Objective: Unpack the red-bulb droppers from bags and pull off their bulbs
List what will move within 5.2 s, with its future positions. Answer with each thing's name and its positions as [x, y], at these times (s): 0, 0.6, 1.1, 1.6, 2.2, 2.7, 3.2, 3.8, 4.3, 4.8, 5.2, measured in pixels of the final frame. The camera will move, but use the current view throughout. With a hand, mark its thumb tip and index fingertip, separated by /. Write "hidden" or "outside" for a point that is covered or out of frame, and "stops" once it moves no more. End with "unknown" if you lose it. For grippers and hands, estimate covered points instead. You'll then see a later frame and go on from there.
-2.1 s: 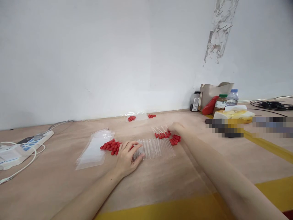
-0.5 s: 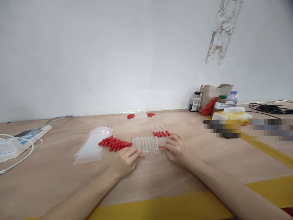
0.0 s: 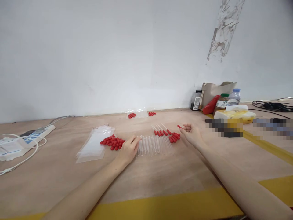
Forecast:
red dropper bulb: [179, 126] [174, 132] hidden hidden hidden hidden hidden hidden hidden hidden hidden
red dropper bulb: [169, 132] [169, 132] [169, 132] [167, 136] [165, 141] [157, 152] [159, 154] [181, 126] [178, 130] [176, 134] [174, 135]
clear dropper tube: [164, 126] [164, 126] [164, 126] [161, 132] [157, 139] [150, 152] [151, 154] [139, 136] [144, 140] [146, 144] hidden
left hand: [137, 142]/[141, 141] [146, 150]/[146, 146] [146, 159]/[148, 146] [145, 157]/[143, 138] [142, 149]/[142, 135] [147, 153]/[148, 153] [145, 153]/[146, 153] [135, 140]/[138, 139] [143, 143]/[147, 144] [152, 150]/[151, 145] [155, 159]/[150, 145]
right hand: [180, 129]/[182, 126] [173, 132]/[174, 132] [173, 133]/[174, 133] unknown

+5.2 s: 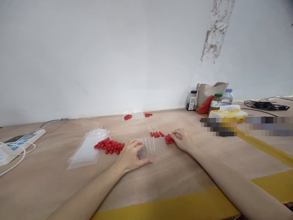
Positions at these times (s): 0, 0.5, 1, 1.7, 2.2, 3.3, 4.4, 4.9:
red dropper bulb: [162, 134] [162, 134] [161, 133] [152, 149] [153, 154] [176, 124] [171, 135] [171, 135]
clear dropper tube: [157, 129] [157, 129] [157, 128] [146, 149] [147, 154] [140, 137] [144, 145] hidden
left hand: [151, 162]/[147, 147] [152, 159]/[150, 143] [149, 156]/[148, 142] [142, 151]/[145, 148] [144, 154]/[145, 154] [136, 143]/[141, 137] [152, 157]/[149, 149] [168, 163]/[165, 142]
right hand: [171, 134]/[170, 136] [164, 131]/[165, 129] [158, 130]/[158, 128] [157, 150]/[151, 147] [154, 153]/[157, 153] [177, 126]/[175, 124] [172, 133]/[172, 134] [172, 132]/[172, 133]

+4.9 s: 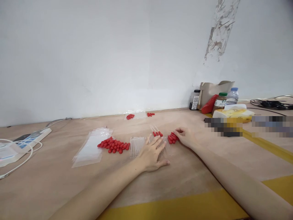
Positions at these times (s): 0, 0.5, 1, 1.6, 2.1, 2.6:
red dropper bulb: [161, 134] [161, 134] [161, 134] [159, 132] [161, 142] [157, 153]
clear dropper tube: [157, 129] [157, 129] [157, 129] [156, 127] [153, 142] [151, 154]
left hand: [171, 163]/[168, 142] [177, 150]/[169, 136] [161, 146]/[158, 133] [141, 146]/[142, 140] [145, 147]/[147, 137] [149, 153]/[151, 154]
right hand: [174, 132]/[174, 133] [174, 129]/[173, 133] [174, 128]/[173, 127] [153, 130]/[158, 128] [163, 142]/[161, 141] [160, 153]/[159, 153]

